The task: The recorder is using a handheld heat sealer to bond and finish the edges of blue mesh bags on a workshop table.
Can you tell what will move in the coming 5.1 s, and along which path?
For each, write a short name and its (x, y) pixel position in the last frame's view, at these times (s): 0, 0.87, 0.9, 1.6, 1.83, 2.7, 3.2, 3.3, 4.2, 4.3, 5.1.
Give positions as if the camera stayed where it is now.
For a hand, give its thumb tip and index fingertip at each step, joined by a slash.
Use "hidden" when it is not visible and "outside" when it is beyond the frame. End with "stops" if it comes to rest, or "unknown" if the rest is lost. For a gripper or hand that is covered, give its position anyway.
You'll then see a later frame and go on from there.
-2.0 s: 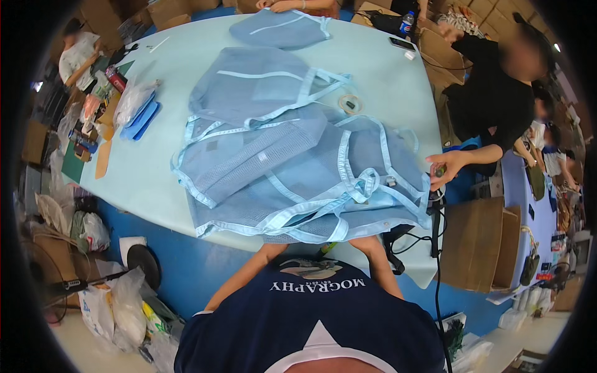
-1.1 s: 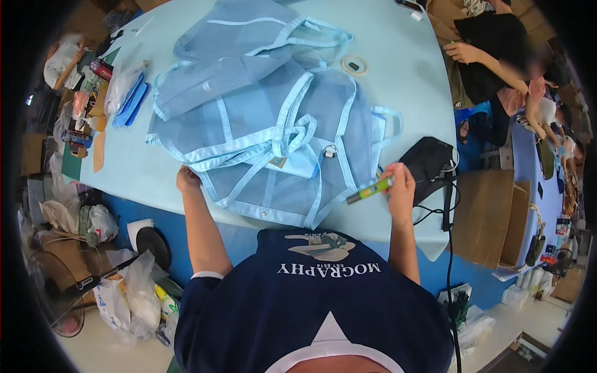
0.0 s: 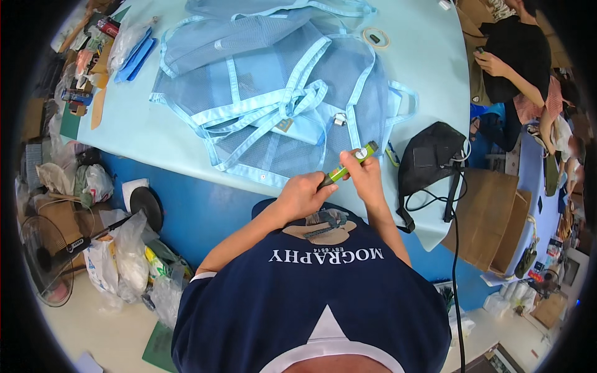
green handheld heat sealer pen: (351, 164) (437, 182) (439, 185) (428, 177) (387, 154) (392, 192) (444, 204) (443, 199) (368, 187) (360, 185) (383, 167)
dark gray pen cap: (326, 182) (387, 178) (388, 178) (392, 168) stops
blue mesh bag: (280, 112) (280, 112) (280, 112) (280, 112) (280, 112) (293, 114) (292, 131) (293, 132) (287, 131) (285, 132) (281, 139)
left hand: (334, 188)/(320, 188) (388, 186)/(385, 171) (388, 184)/(386, 167) (314, 161)/(313, 158) (309, 183)/(305, 176) (226, 170)/(220, 165) (236, 162)/(225, 158) (236, 163)/(226, 158) (207, 130)/(205, 125) (207, 131)/(205, 125) (201, 139)/(191, 134)
right hand: (345, 154)/(342, 161) (454, 181)/(432, 167) (455, 184)/(433, 170) (422, 172)/(424, 158) (376, 157)/(385, 141) (381, 186)/(385, 174) (438, 194)/(454, 179) (438, 190)/(454, 177) (360, 189)/(366, 162) (353, 187)/(358, 160) (372, 162)/(387, 146)

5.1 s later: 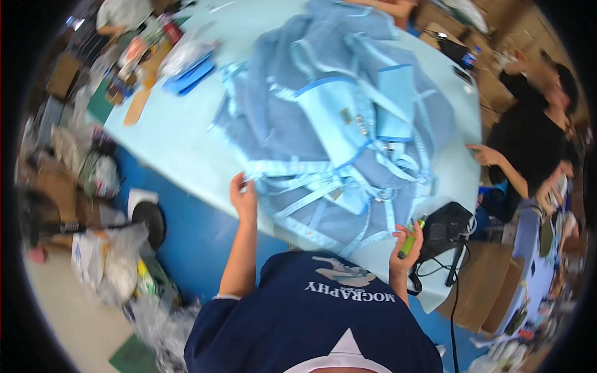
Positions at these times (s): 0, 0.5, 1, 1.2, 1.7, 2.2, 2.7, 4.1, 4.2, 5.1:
green handheld heat sealer pen: (411, 239) (408, 229) (399, 236) (401, 235) (406, 232) (417, 235) (408, 224) (419, 239) (418, 241) (364, 213)
blue mesh bag: (423, 191) (423, 191) (423, 191) (423, 191) (423, 191) (423, 191) (423, 191) (423, 191) (423, 191) (345, 193)
blue mesh bag: (326, 200) (400, 207) (400, 207) (400, 207) (394, 199) (399, 194) (396, 197) (323, 147) (307, 144) (313, 174)
bundle of blue mesh bags: (345, 103) (345, 103) (348, 90) (349, 94) (331, 88) (307, 69) (330, 77) (328, 111) stops
left hand: (253, 181)/(244, 174) (397, 195)/(412, 170) (435, 168)/(442, 144) (420, 169)/(425, 146) (389, 143)/(395, 125) (351, 123)/(353, 103) (375, 157)/(378, 134) (286, 148)/(280, 152) (265, 134)/(259, 141) (290, 172)/(275, 158)
right hand: (403, 233)/(417, 222) (397, 227)/(417, 219) (388, 231)/(409, 226) (388, 231)/(408, 226) (396, 228)/(410, 223) (408, 228)/(419, 228) (394, 220)/(409, 215) (414, 233)/(422, 225) (414, 235)/(420, 228) (365, 217)/(365, 206)

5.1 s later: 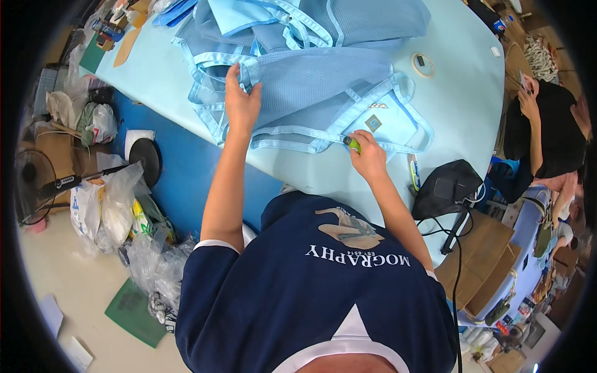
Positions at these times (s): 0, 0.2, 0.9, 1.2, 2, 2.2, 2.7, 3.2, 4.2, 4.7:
green handheld heat sealer pen: (353, 144) (348, 137) (372, 136) (375, 140) (402, 147) (407, 127) (382, 25) (335, 51) (395, 134) (361, 186)
blue mesh bag: (331, 117) (331, 118) (347, 115) (339, 107) (423, 120) (419, 116) (354, 121) (339, 183) (385, 189) (352, 171)
blue mesh bag: (285, 86) (292, 90) (305, 89) (295, 65) (323, 114) (332, 108) (303, 86) (291, 109) (314, 156) (308, 123)
left hand: (261, 85)/(243, 70) (268, 91)/(257, 74) (315, 95)/(298, 68) (287, 60)/(276, 35) (338, 150)/(336, 159) (342, 158)/(339, 165) (365, 160)/(361, 173) (360, 217)/(356, 227) (356, 225)/(360, 211) (334, 148)/(323, 117)
right hand: (353, 148)/(354, 135) (348, 145)/(349, 134) (359, 141)/(361, 139) (364, 147)/(366, 146) (389, 141)/(387, 141) (396, 118)/(391, 130) (367, 35)/(374, 39) (330, 64)/(338, 61) (377, 142)/(387, 147) (358, 188)/(374, 185)

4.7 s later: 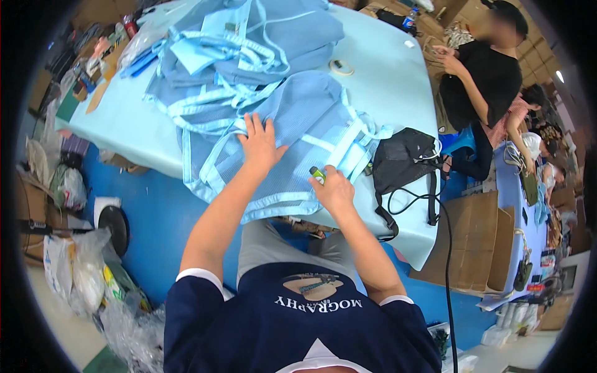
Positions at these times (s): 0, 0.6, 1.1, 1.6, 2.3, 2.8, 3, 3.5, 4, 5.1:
green handheld heat sealer pen: (319, 176) (312, 169) (289, 234) (323, 222) (340, 191) (343, 159) (347, 149) (336, 183) (362, 218) (355, 207)
blue mesh bag: (303, 154) (293, 144) (273, 150) (278, 169) (286, 179) (282, 165) (290, 147) (287, 142) (286, 147) (287, 157)
blue mesh bag: (257, 126) (246, 93) (227, 70) (221, 77) (221, 115) (221, 115) (228, 98) (226, 98) (230, 110) (230, 110)
left hand: (285, 149)/(270, 121) (257, 125)/(244, 97) (226, 83)/(225, 63) (213, 101)/(214, 77) (263, 187)/(254, 164) (279, 169)/(270, 144) (285, 139)/(276, 118) (272, 128)/(270, 114) (321, 171)/(331, 181) (313, 222)/(325, 203)
right hand: (316, 177)/(331, 172) (315, 179)/(317, 172) (279, 242)/(281, 238) (314, 223)/(321, 217) (329, 202)/(330, 195) (332, 171)/(331, 165) (338, 159)/(338, 155) (331, 189)/(339, 183) (366, 224)/(371, 220) (345, 203)/(349, 191)

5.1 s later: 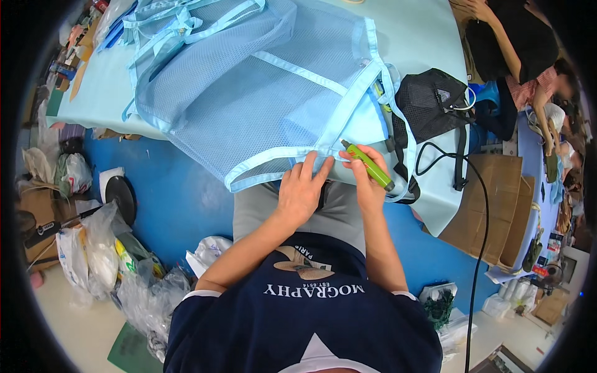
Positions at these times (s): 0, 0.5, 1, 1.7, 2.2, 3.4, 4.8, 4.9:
green handheld heat sealer pen: (368, 165) (374, 170) (367, 168) (362, 164) (363, 164) (357, 172) stops
left hand: (317, 181)/(331, 159) (315, 181)/(322, 152) stops
right hand: (356, 159)/(361, 144) (360, 162)/(362, 156) (346, 162)/(354, 154) (341, 159)/(348, 153) stops

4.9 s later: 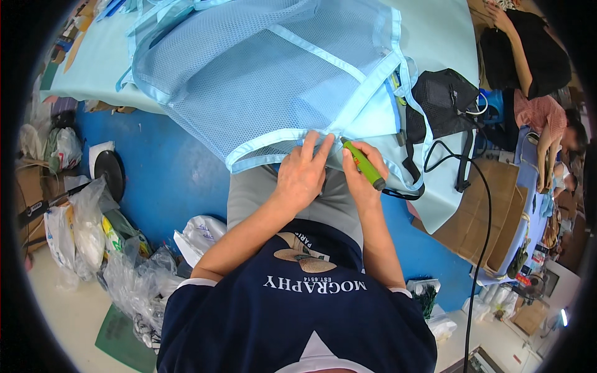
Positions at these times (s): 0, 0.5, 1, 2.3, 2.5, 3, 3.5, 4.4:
green handheld heat sealer pen: (363, 164) (366, 167) (368, 165) (367, 165) (366, 165) (368, 166) (368, 165) (384, 158)
right hand: (348, 151)/(356, 144) (348, 153)/(356, 146) (348, 154)/(357, 147) (348, 155)/(356, 148) (347, 154)/(355, 148) (348, 155)/(355, 149) (348, 155)/(356, 149) (369, 145)/(383, 132)

